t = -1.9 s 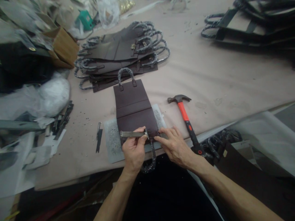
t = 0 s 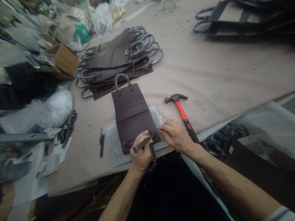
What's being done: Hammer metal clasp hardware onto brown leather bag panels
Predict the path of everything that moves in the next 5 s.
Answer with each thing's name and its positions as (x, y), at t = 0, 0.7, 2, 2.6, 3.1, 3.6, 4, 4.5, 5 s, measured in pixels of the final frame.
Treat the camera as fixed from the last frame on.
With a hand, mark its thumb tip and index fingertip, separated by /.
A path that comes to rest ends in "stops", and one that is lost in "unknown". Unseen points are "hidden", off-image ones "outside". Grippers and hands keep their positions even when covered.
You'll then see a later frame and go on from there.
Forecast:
claw hammer with red and black handle: (185, 120) (185, 120) (185, 120) (185, 120) (183, 118) (187, 123) (185, 145) (252, 167) (185, 120)
two-pronged steel punch: (142, 144) (143, 147) (143, 145) (142, 143) (145, 138) (148, 136) (150, 135) stops
right hand: (160, 131)/(158, 131) (151, 129)/(153, 127) (152, 129)/(154, 127) (154, 126)/(153, 124) (177, 120)/(179, 115) (181, 118)/(182, 120) (184, 155)/(198, 162) (197, 169)/(203, 172) (179, 119)/(181, 124)

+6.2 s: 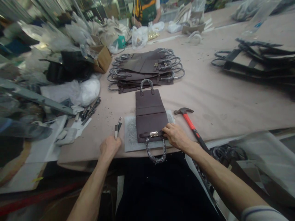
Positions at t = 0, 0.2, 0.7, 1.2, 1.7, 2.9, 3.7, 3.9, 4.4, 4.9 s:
two-pronged steel punch: (116, 134) (108, 133) (106, 137) stops
flat black chisel punch: (119, 128) (119, 128) (119, 128) (119, 128) (119, 128) (118, 128) (130, 125) (139, 126) (143, 130) (144, 132)
left hand: (118, 138)/(116, 142) (111, 138)/(108, 142) (147, 135)/(146, 135) (146, 138)/(148, 138) (142, 140)/(147, 142) (118, 135)/(115, 135) (136, 128)/(133, 125) (146, 130)/(144, 127) (148, 132)/(148, 130) (149, 133)/(149, 131)
right hand: (165, 134)/(164, 133) (165, 133)/(165, 134) (165, 132)/(165, 132) (167, 134)/(161, 133) (167, 136)/(164, 138) (157, 136)/(157, 131) (160, 139)/(153, 137) (160, 139)/(152, 138) (160, 139)/(152, 137) (161, 138)/(155, 137)

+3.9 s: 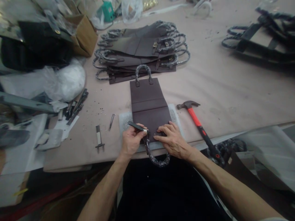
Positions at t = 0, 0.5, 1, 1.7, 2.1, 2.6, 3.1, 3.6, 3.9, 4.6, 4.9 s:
claw hammer with red and black handle: (199, 126) (199, 126) (199, 126) (199, 126) (199, 126) (199, 126) (200, 128) (205, 150) (204, 154) (199, 123) (197, 123)
flat black chisel punch: (138, 127) (142, 132) (144, 135) (147, 135) (148, 136) (149, 133) (152, 131) stops
left hand: (147, 131)/(143, 127) (148, 133)/(148, 131) (150, 135)/(149, 133) (152, 135)/(152, 134) (152, 135)/(153, 134) (153, 135)/(154, 133) (153, 134)/(155, 133) stops
right hand: (162, 140)/(153, 139) (163, 140)/(153, 138) (163, 140)/(157, 138) (164, 139)/(159, 138) (164, 139)/(160, 138) (181, 131)/(177, 128) (196, 133)/(197, 131) (201, 160)/(206, 162) (204, 162)/(209, 164) (197, 124)/(197, 125) (168, 136)/(166, 132)

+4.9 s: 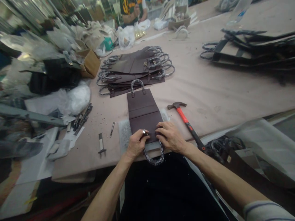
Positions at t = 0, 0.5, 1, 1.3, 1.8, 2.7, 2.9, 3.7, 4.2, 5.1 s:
claw hammer with red and black handle: (187, 122) (187, 122) (187, 122) (187, 122) (187, 122) (187, 122) (185, 120) (187, 138) (201, 134) (186, 123)
flat black chisel punch: (146, 133) (142, 135) (141, 136) (134, 132) (143, 133) (147, 133) (148, 133) stops
left hand: (147, 135)/(149, 134) (144, 134)/(146, 133) (144, 135)/(145, 134) (141, 132)/(142, 131) (146, 132)/(147, 131) (149, 133)/(150, 131) (150, 134)/(151, 132) (150, 135)/(151, 132) stops
right hand: (159, 134)/(157, 131) (156, 135)/(154, 135) (155, 137)/(151, 137) (155, 137)/(150, 137) (155, 137)/(152, 137) (160, 134)/(158, 133) (177, 126)/(176, 123) (180, 139)/(187, 145) (184, 141)/(191, 146) (154, 138)/(151, 129)

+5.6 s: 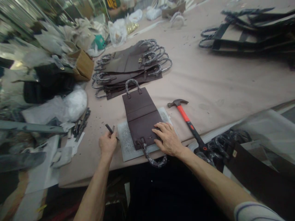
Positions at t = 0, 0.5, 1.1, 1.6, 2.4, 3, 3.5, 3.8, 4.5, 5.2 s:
claw hammer with red and black handle: (188, 122) (188, 122) (188, 122) (188, 122) (188, 122) (188, 122) (188, 122) (188, 122) (185, 124) (173, 162)
brown leather bag panel with handles: (142, 117) (144, 117) (151, 128) (140, 119) stops
flat black chisel punch: (111, 131) (117, 132) (118, 137) stops
thin round metal punch: (113, 128) (113, 128) (113, 128) (113, 128) (113, 128) (108, 130) (140, 137) (142, 138) (145, 140) (146, 142)
left hand: (115, 132)/(115, 134) (117, 139)/(117, 136) (131, 126)/(134, 127) (126, 116)/(125, 113) (104, 139)/(106, 137) (110, 132)/(110, 132) (142, 137)/(144, 137) (143, 139)/(146, 140) (146, 141)/(148, 142) (146, 141)/(148, 143)
right hand: (155, 140)/(152, 130) (167, 144)/(164, 132) (183, 152)/(183, 135) (162, 151)/(163, 137) (162, 134)/(167, 128) (174, 130)/(174, 127) (191, 130)/(191, 127) (193, 131)/(193, 127) (181, 123)/(182, 127) (174, 162)/(182, 167)

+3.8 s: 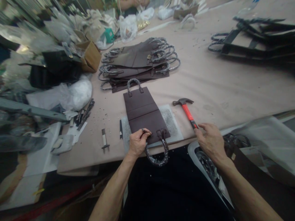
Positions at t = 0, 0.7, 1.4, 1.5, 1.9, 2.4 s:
claw hammer with red and black handle: (192, 120) (190, 121) (178, 156) (185, 152) (186, 144) (188, 122)
thin round metal punch: (147, 131) (149, 134) (149, 136) stops
right hand: (197, 129)/(197, 126) (187, 119)/(187, 124) (182, 153)/(189, 158) (182, 150)/(189, 156) (183, 144)/(191, 149) (183, 122)/(184, 118)

